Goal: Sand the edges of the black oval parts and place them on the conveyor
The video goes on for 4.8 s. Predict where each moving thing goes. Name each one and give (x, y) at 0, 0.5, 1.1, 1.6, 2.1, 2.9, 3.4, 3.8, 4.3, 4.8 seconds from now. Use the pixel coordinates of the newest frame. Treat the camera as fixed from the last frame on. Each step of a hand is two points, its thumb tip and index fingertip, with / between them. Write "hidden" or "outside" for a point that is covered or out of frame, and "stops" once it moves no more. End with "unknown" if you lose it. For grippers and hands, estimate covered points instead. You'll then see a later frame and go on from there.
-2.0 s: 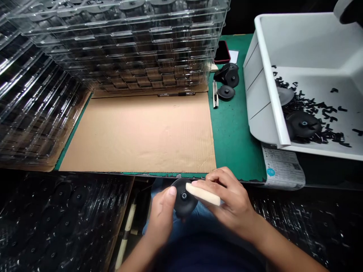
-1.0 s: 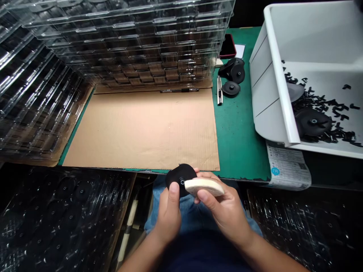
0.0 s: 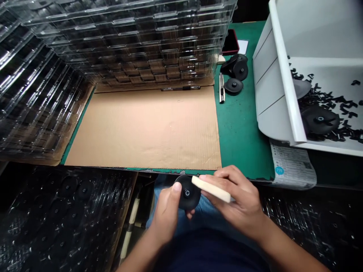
cream sanding sponge: (211, 189) (206, 190) (209, 184) (197, 193) (212, 194) (206, 213) (234, 191) (203, 221) (217, 213) (224, 199)
black oval plastic part: (187, 193) (192, 195) (191, 185) (188, 182) (184, 189) (184, 192) (188, 195) (191, 183) (184, 208) (191, 211)
left hand: (180, 181)/(194, 211) (180, 183)/(199, 216) (180, 187)/(191, 168) (181, 188)/(186, 166) (181, 167)/(197, 198) (180, 168)/(197, 197) (177, 178)/(201, 181) (194, 199)/(187, 165) (162, 201)/(191, 182) (173, 201)/(197, 185)
right hand: (205, 191)/(200, 176) (204, 191)/(195, 178) (200, 186)/(194, 175) (192, 198)/(186, 183) (206, 197)/(199, 185) (208, 205)/(191, 202) (222, 187)/(217, 190) (185, 234)/(193, 169) (209, 222)/(186, 223) (204, 199)/(205, 197)

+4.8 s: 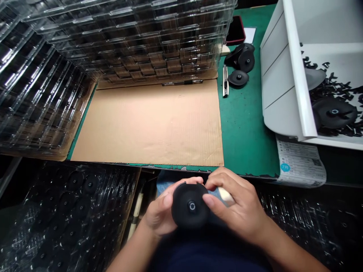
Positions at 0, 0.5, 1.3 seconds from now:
cream sanding sponge: (225, 196) (223, 201) (235, 210)
black oval plastic part: (191, 206) (189, 199) (200, 206)
left hand: (172, 196)/(197, 181) (169, 195)/(193, 178) (188, 183)/(202, 177)
right hand: (204, 195)/(206, 193) (202, 203)/(203, 202) (212, 202)/(209, 211)

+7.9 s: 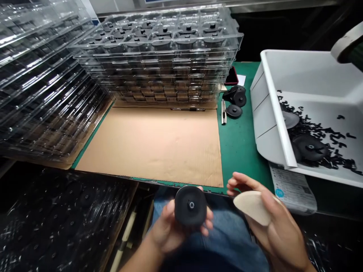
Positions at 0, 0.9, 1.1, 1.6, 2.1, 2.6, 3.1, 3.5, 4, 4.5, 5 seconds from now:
cream sanding sponge: (254, 206) (225, 210) (212, 217) (215, 218) (209, 220) (210, 224) (213, 226) (220, 214) (219, 202) (207, 223) (216, 224)
black oval plastic part: (191, 207) (199, 221) (199, 221) (201, 202) (197, 201) (196, 201) (192, 201) (194, 224) (197, 203) (190, 197) (192, 201)
left hand: (175, 200)/(202, 190) (185, 224)/(210, 203) (190, 221)/(211, 208) (195, 222)/(199, 184) (191, 215)/(194, 184) (190, 215)/(194, 185) (182, 207)/(193, 184) (184, 191)/(204, 235) (187, 225)/(197, 179) (186, 215)/(185, 179) (180, 209)/(191, 183)
right hand: (262, 189)/(236, 176) (214, 211)/(205, 196) (207, 225)/(196, 203) (205, 222)/(205, 204) (201, 220)/(196, 207) (199, 224)/(192, 211) (207, 228)/(199, 211) (211, 222)/(204, 213) (216, 202)/(205, 192) (199, 224)/(193, 209) (208, 222)/(200, 208)

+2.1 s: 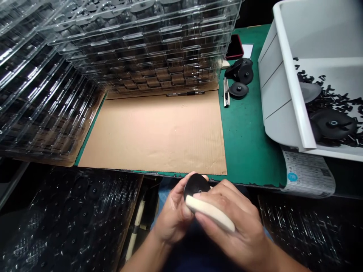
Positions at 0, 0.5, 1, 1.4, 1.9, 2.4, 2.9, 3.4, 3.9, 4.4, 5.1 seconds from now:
cream sanding sponge: (210, 213) (212, 216) (215, 217) (222, 205) (222, 192) (208, 217) (219, 215) (207, 208) (214, 209) (235, 216) (230, 233)
black oval plastic part: (197, 192) (196, 193) (193, 192) (195, 214) (196, 195) (189, 189) (191, 193) (196, 207) (197, 203) (197, 194) (188, 205)
left hand: (191, 208)/(194, 174) (190, 208)/(194, 175) (181, 199)/(194, 174) (184, 182)/(207, 225) (184, 220)/(196, 170) (184, 209)/(184, 169) (178, 203)/(190, 174) (185, 212)/(205, 186) (185, 204)/(200, 182) (190, 206)/(195, 174) (171, 198)/(196, 185)
right hand: (202, 212)/(195, 200) (200, 216)/(191, 204) (209, 218)/(199, 203) (213, 214)/(205, 204) (217, 193)/(205, 183) (199, 217)/(192, 202) (210, 213)/(200, 200) (206, 210)/(195, 195) (210, 208)/(197, 197) (218, 209)/(209, 175) (221, 224)/(192, 216)

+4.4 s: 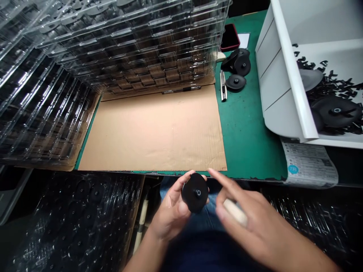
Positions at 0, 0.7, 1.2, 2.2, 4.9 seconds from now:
cream sanding sponge: (235, 212) (231, 230) (236, 209) (237, 200) hidden
black oval plastic part: (196, 193) (187, 204) (193, 207) (199, 206) hidden
left hand: (189, 205)/(194, 173) (170, 198)/(194, 183) (174, 201)/(200, 187) (180, 202)/(193, 180) unknown
right hand: (218, 207)/(207, 173) (222, 221)/(192, 214) (216, 205)/(212, 208) (222, 200)/(211, 199) unknown

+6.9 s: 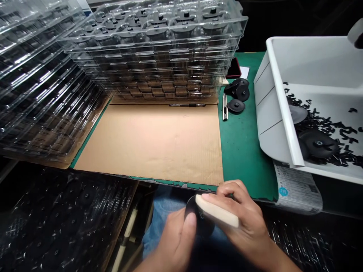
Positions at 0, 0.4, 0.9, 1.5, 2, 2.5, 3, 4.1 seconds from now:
cream sanding sponge: (217, 212) (224, 216) (211, 232) (206, 215) (216, 229) (211, 233) (217, 216) (225, 217)
black oval plastic part: (200, 215) (200, 214) (192, 201) (197, 199) (189, 200) (188, 230) (190, 216) (188, 215)
left hand: (193, 213)/(210, 225) (186, 208)/(211, 207) (188, 225)/(187, 181) (190, 223)/(189, 180) (180, 213)/(185, 179) (181, 189)/(204, 236) (179, 246)/(189, 187) (172, 222)/(193, 193)
right hand: (210, 208)/(202, 195) (212, 214)/(207, 199) (200, 226)/(194, 212) (198, 218)/(193, 202) (210, 225)/(201, 208) (206, 240)/(195, 232) (213, 220)/(199, 210) (222, 210)/(211, 198)

